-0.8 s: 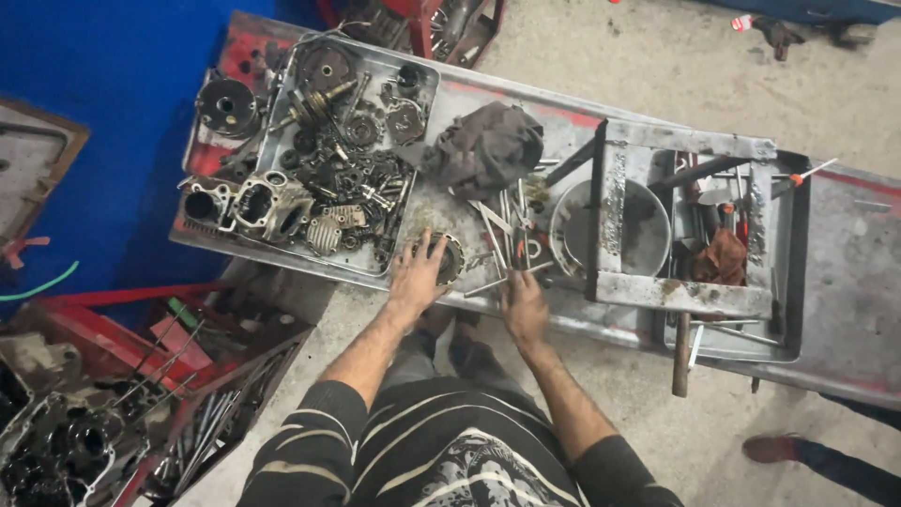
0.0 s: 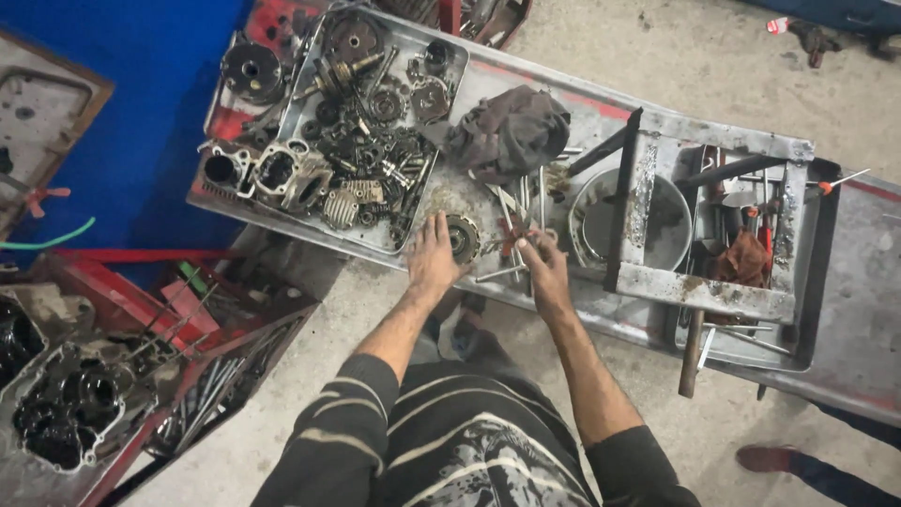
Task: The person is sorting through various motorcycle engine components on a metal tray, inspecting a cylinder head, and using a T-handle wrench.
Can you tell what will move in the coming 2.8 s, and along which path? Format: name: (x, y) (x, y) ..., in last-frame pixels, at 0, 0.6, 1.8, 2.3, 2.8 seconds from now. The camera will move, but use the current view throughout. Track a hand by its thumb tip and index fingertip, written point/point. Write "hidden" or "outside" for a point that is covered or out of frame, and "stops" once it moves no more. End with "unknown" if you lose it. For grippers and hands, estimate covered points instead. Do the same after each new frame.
pliers with dark and orange handles: (517, 237) (515, 267) (512, 257) stops
round metal clutch hub: (456, 237) (459, 234) (461, 223) (463, 219) (453, 224)
left hand: (474, 271)/(442, 211) (478, 269)/(448, 209) (474, 255)/(447, 197) (486, 250)/(450, 196) (477, 251)/(443, 186)
right hand: (518, 235)/(519, 238) (510, 270)/(516, 284) (505, 257)/(515, 272) stops

